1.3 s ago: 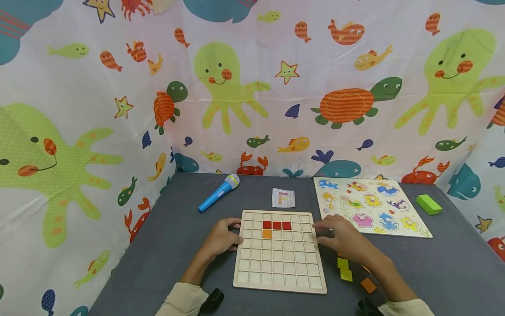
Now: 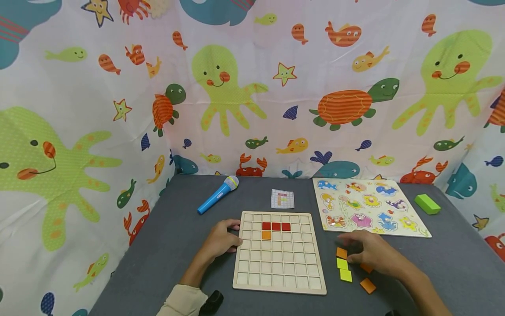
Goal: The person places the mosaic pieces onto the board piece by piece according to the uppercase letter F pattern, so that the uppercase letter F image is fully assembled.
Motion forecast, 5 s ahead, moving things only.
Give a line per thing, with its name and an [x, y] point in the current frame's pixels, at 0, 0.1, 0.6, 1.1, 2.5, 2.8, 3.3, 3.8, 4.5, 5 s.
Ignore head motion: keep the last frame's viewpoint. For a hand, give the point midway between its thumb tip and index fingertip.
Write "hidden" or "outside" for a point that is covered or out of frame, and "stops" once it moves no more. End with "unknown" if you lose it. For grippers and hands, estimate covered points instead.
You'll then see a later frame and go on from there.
orange square tile: [342, 253] [342, 253] [341, 252] [342, 252] [305, 240] [295, 238] [280, 239] [270, 243] stops
right hand: [342, 248] [341, 249] [338, 251] [341, 252] [304, 239] [294, 238] [281, 239] [271, 242] stops

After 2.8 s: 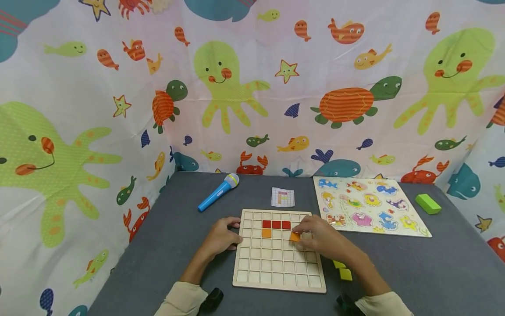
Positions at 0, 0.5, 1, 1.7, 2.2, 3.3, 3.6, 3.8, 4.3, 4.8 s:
orange square tile: [295, 237] [281, 238] [270, 241] [266, 242] stops
right hand: [295, 237] [281, 237] [271, 240] [269, 241] [268, 240] [302, 241] [320, 243] [327, 245] [349, 251] [360, 255]

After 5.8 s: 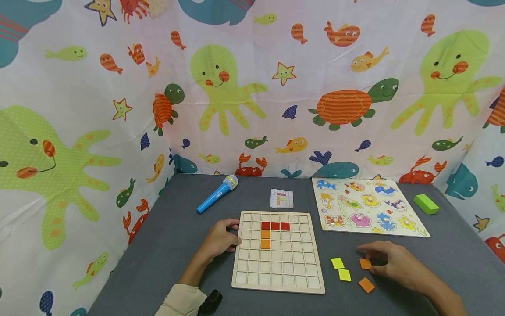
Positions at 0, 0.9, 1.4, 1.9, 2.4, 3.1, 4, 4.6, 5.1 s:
orange square tile: [365, 263] [358, 258] [344, 253] [325, 249] [310, 249] [290, 250] [266, 253] stops
right hand: [362, 257] [355, 257] [340, 253] [321, 250] [307, 248] [288, 249] [265, 252] [266, 253] [273, 250]

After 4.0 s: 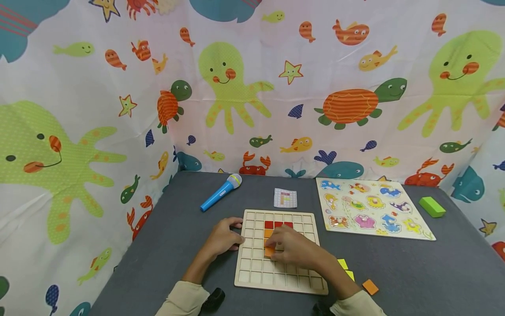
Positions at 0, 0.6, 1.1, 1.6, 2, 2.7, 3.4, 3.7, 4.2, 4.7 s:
right hand: [268, 252] [269, 252] [277, 249] [296, 250] [313, 251] [344, 259] [360, 273] [361, 277] [366, 281] [365, 281]

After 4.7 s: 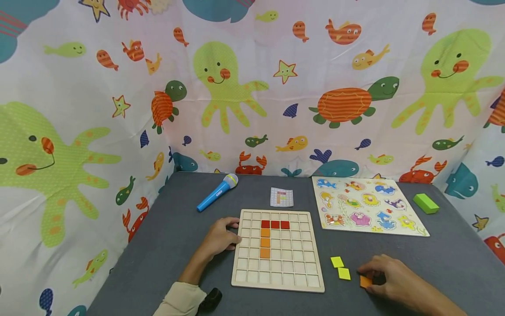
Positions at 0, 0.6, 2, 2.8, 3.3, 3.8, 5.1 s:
orange square tile: [365, 282] [354, 274] [299, 264] [274, 266] [265, 263] stops
right hand: [361, 278] [350, 273] [296, 263] [273, 266] [265, 263] [263, 263] [270, 262]

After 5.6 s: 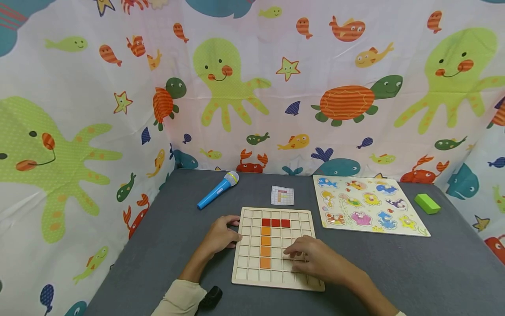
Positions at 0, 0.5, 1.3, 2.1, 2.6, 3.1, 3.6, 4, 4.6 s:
yellow square tile: [337, 260] [337, 260] [337, 260] [337, 261] [338, 258] [334, 253] [319, 249] [303, 247] [286, 244]
right hand: [288, 259] [312, 257] [338, 252] [336, 258] [335, 258] [332, 253] [317, 247] [302, 246] [286, 243]

